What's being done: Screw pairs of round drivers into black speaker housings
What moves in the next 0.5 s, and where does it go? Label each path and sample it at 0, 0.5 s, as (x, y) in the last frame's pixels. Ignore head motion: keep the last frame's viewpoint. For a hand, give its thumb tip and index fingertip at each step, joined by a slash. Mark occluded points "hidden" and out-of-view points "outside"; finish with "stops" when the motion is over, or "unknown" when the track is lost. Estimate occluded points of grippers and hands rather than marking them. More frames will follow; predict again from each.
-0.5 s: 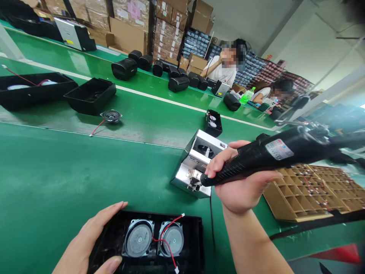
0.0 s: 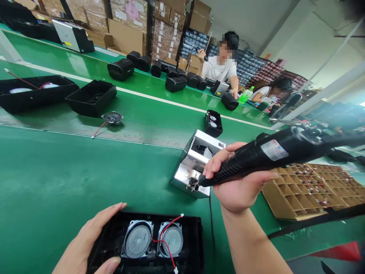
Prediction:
black electric screwdriver: (259, 156) (238, 160)
right hand: (279, 170)/(228, 150) (268, 168)/(217, 145)

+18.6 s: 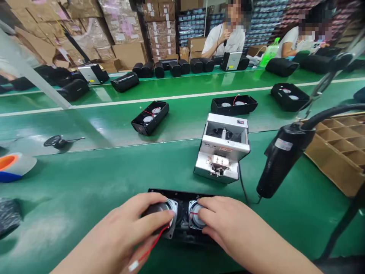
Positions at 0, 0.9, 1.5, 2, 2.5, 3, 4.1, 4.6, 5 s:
black electric screwdriver: (282, 158) (282, 158) (282, 158) (282, 158) (282, 158) (282, 158) hidden (303, 162) (289, 140)
round speaker driver with red wire: (163, 217) (166, 215) (171, 208) (171, 210) (171, 211) (170, 211) hidden hidden hidden
left hand: (135, 231)/(166, 220) (156, 223)/(169, 211) (171, 209)/(177, 207) (167, 210)/(176, 208) (166, 210)/(176, 208) (163, 241)/(168, 192) (185, 222)/(200, 211) (186, 222)/(201, 214) (192, 230)/(201, 216)
right hand: (202, 227)/(195, 222) (197, 225)/(202, 225) (200, 225)/(195, 223) (203, 229)/(191, 218) (199, 229)/(193, 222) (281, 183)/(308, 155) unknown

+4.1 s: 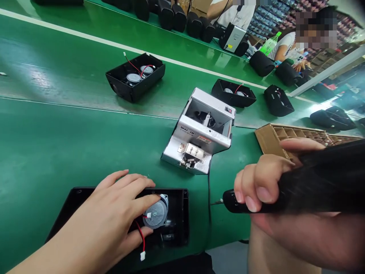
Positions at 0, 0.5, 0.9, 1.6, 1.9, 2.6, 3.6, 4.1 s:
black electric screwdriver: hidden (316, 187) hidden hidden hidden hidden (233, 226) hidden
left hand: (139, 217)/(161, 206) (140, 219)/(161, 211) (147, 225)/(160, 210) (148, 229)/(160, 213) (147, 227)/(160, 213) (147, 227)/(159, 215) (150, 224)/(158, 215) (153, 224)/(159, 214)

